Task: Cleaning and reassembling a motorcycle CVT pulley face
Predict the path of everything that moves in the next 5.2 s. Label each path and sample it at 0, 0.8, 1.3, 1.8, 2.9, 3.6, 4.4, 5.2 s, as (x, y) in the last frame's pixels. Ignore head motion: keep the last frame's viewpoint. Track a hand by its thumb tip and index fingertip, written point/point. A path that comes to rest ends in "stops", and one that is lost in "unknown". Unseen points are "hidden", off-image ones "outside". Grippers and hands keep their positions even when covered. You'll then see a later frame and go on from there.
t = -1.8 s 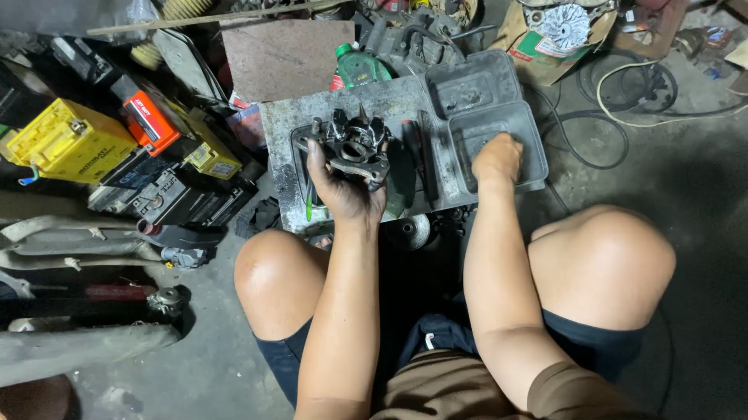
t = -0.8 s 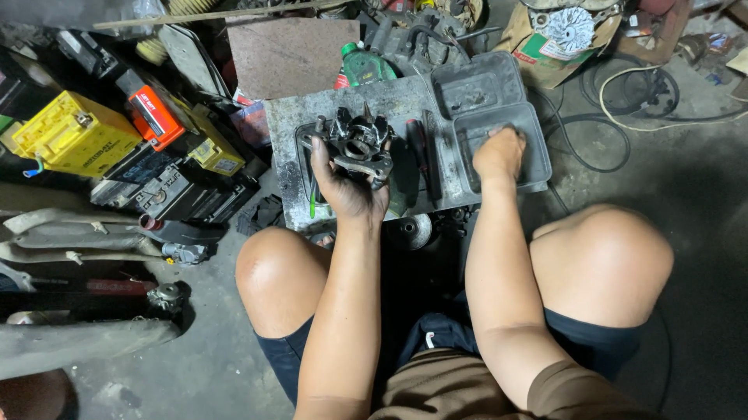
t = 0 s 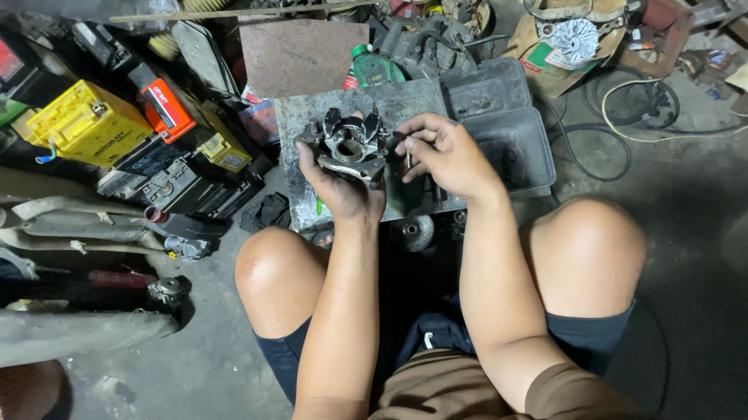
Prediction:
black metal brake caliper: (348, 147) (334, 154) (330, 155) (329, 156) (339, 150) (350, 150) stops
left hand: (301, 145)/(325, 122) (276, 156)/(311, 131) (277, 160)/(335, 124) (284, 161)/(303, 128) (289, 149)/(313, 124) (300, 144)/(323, 126) (313, 144)/(331, 124) (308, 145)/(329, 124)
right hand: (410, 140)/(401, 132) (366, 168)/(376, 187) (357, 163)/(366, 183) (356, 165)/(361, 181) (376, 149)/(382, 173) (441, 143)/(431, 145) (497, 153)/(496, 150) (516, 164)/(520, 160)

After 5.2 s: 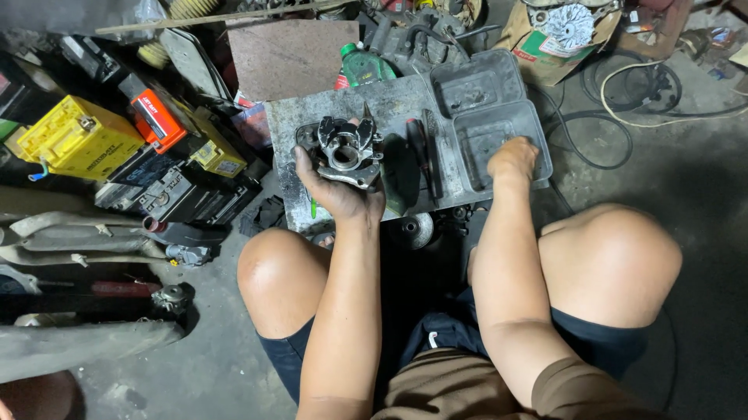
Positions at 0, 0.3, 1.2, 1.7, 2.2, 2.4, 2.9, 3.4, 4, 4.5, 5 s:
black metal brake caliper: (344, 153) (343, 154) (344, 154) (348, 153) (346, 156) (347, 160) (377, 175) (374, 166) (366, 165) stops
brake pad with two long ears: hidden hidden (485, 132) (436, 136) (409, 139) (414, 130) (400, 118) (383, 117) (373, 119) (373, 123) (367, 124)
small grooved brake pad: hidden hidden hidden hidden hidden hidden hidden hidden hidden (493, 146) (461, 119)
left hand: (295, 151)/(315, 128) (296, 150)/(316, 131) (292, 146)/(319, 130) (300, 150)/(319, 131) (297, 156)/(319, 133) (293, 158)/(326, 130) (326, 153)/(356, 137) (322, 144)/(359, 127) (310, 146)/(342, 118) (318, 150)/(344, 123) (312, 152)/(338, 119)
right hand: (511, 158)/(515, 153) (514, 153)/(521, 147) (481, 139)/(492, 137) (445, 113)/(442, 115) (422, 123)/(415, 111) (430, 116)/(422, 105) (410, 117)/(419, 108) (445, 98)/(441, 99) (510, 156)/(506, 154) (512, 151)/(517, 152) (458, 131)/(468, 118)

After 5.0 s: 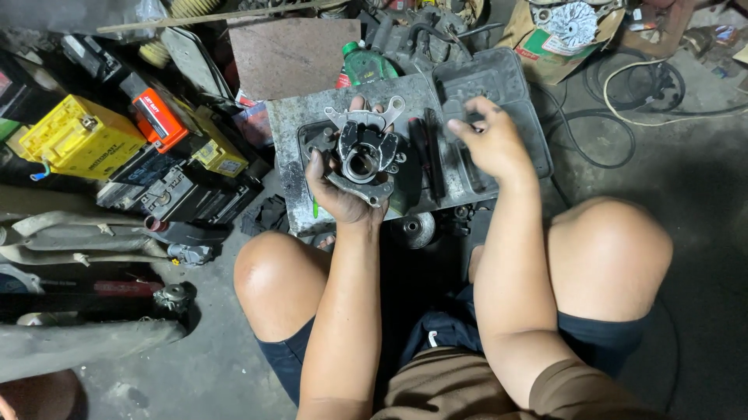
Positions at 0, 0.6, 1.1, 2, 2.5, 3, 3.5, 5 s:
black metal brake caliper: (360, 162) (346, 162) (338, 164) (342, 165) (337, 163) (335, 164) stops
brake pad with two long ears: (365, 120) (350, 120) (337, 121) (340, 123) (337, 123) (337, 124) stops
small grooved brake pad: (460, 114) (407, 174) (365, 174) (347, 173) (340, 171) (340, 173) (335, 174) (335, 179)
small metal pin: hidden hidden (422, 153) (416, 144) (417, 145) (412, 147) (404, 159) hidden
left hand: (309, 150)/(336, 116) (275, 159)/(314, 111) (270, 159)/(300, 129) (281, 162)/(317, 128) (264, 163)/(305, 111) (260, 164)/(306, 108) (263, 168)/(304, 111) (303, 177)/(314, 107)
right hand: (457, 127)/(467, 114) (424, 162)/(405, 155) (391, 177)/(383, 148) (375, 173)/(387, 152) (377, 182)/(381, 150) (378, 174)/(380, 153) (366, 175)/(372, 159) (368, 175)/(371, 155)

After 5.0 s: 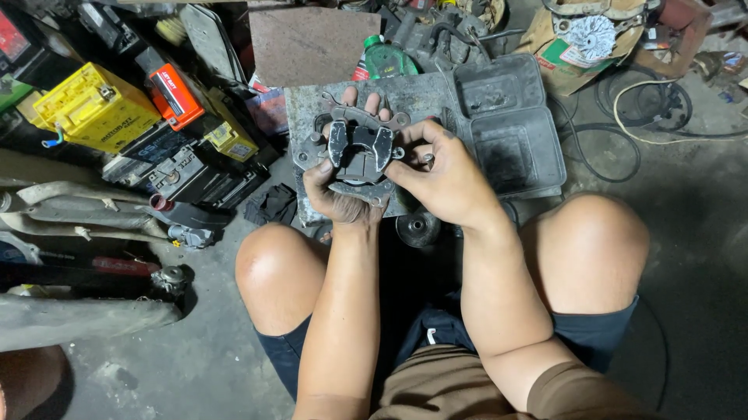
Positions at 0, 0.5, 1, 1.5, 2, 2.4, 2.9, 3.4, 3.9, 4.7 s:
black metal brake caliper: (354, 156) (344, 157) (341, 153) (345, 151) (345, 153) (343, 152) (348, 147) (347, 147) (351, 142) (350, 142)
brake pad with two long ears: (362, 118) (354, 118) (351, 115) (350, 116) (349, 118) (345, 117) hidden hidden hidden hidden
small grooved brake pad: (356, 169) (347, 170) (347, 162) (349, 165) (351, 170) (349, 165) (355, 159) (353, 161) (354, 153) (351, 151)
small metal pin: hidden (418, 163) (425, 152) (402, 146) (399, 149) (397, 143) (406, 144) (402, 144) hidden hidden
left hand: (326, 164)/(341, 94) (317, 166)/(335, 93) (268, 156)/(317, 99) (280, 156)/(327, 101) (273, 167)/(318, 108) (272, 169)/(336, 110) (279, 150)/(347, 107) (279, 151)/(331, 113) (291, 144)/(349, 114) (294, 151)/(347, 128)
right hand: (390, 168)/(394, 148) (372, 178)/(385, 147) (377, 169)/(401, 134) (356, 205)/(347, 158) (350, 201)/(346, 161) (348, 198)/(344, 157) (380, 197)/(353, 154) (382, 194)/(350, 156) (374, 200)/(355, 151) (379, 188)/(351, 152)

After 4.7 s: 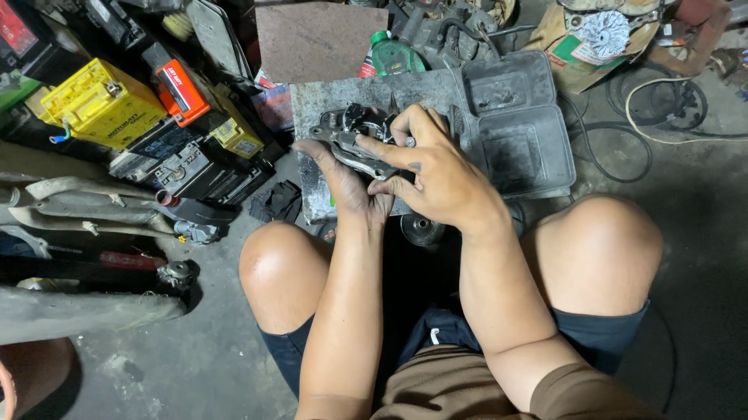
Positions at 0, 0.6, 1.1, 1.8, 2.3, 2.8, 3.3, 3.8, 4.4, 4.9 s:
black metal brake caliper: (355, 138) (352, 135) (350, 135) (349, 136) (350, 135) (357, 141) (356, 151) (365, 154) (362, 155) (346, 152)
brake pad with two long ears: hidden hidden hidden hidden hidden hidden (370, 118) (379, 117) (470, 104) (456, 103)
small grooved brake pad: (356, 147) (360, 146) (354, 144) (350, 143) (351, 142) (365, 151) (362, 160) (368, 166) (365, 165) (347, 156)
left hand: (298, 147)/(352, 124) (299, 145)/(347, 117) (302, 153)/(349, 130) (303, 155)/(345, 127) (303, 158)/(345, 133) (301, 149)/(351, 115) (278, 150)/(337, 108) (282, 150)/(345, 118) (282, 156)/(345, 87) (271, 157)/(325, 101)
right hand: (384, 185)/(356, 149) (356, 171)/(354, 143) (352, 171)/(358, 149) (351, 168)/(358, 148) (350, 168)/(359, 150) (355, 179)/(360, 142) (416, 114)/(417, 101) (413, 139)/(409, 131) (517, 86)/(500, 92) (470, 100)/(457, 85)

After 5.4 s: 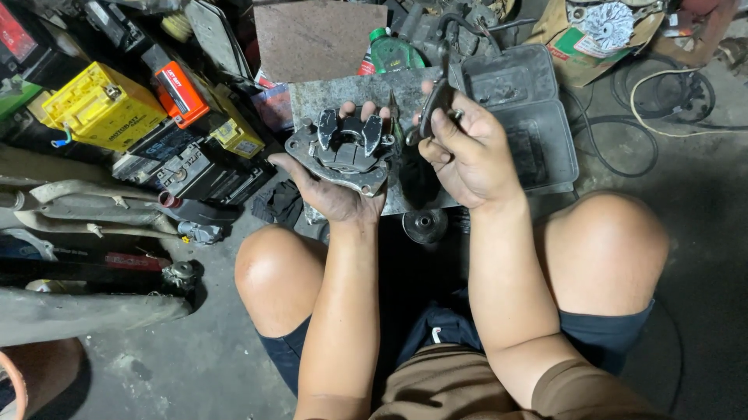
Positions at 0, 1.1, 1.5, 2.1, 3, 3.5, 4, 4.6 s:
black metal brake caliper: (345, 149) (365, 144) (371, 145) (369, 146) (345, 152) (347, 143) (339, 139) (327, 138)
brake pad with two long ears: (432, 108) (361, 161) (362, 157) (359, 159) (344, 155) (344, 146) (338, 139) (326, 138)
small grooved brake pad: (347, 155) hidden hidden hidden (344, 175) (346, 163) (349, 158) (337, 157)
small metal pin: hidden hidden hidden hidden (440, 144) (408, 130) (398, 128) (389, 131)
left hand: (269, 161)/(331, 109) (313, 159)/(354, 128) (308, 161)/(345, 126) (311, 162)/(346, 123) (298, 151)/(324, 124) (298, 139)/(325, 113) (326, 158)/(319, 115) (323, 161)/(300, 117)
right hand: (437, 117)/(426, 88) (353, 171)/(358, 178) (346, 178)/(358, 191) (342, 185)/(358, 193) (413, 157)/(406, 137) (413, 133)/(401, 117) (411, 121)/(405, 115) (386, 131)/(382, 124)

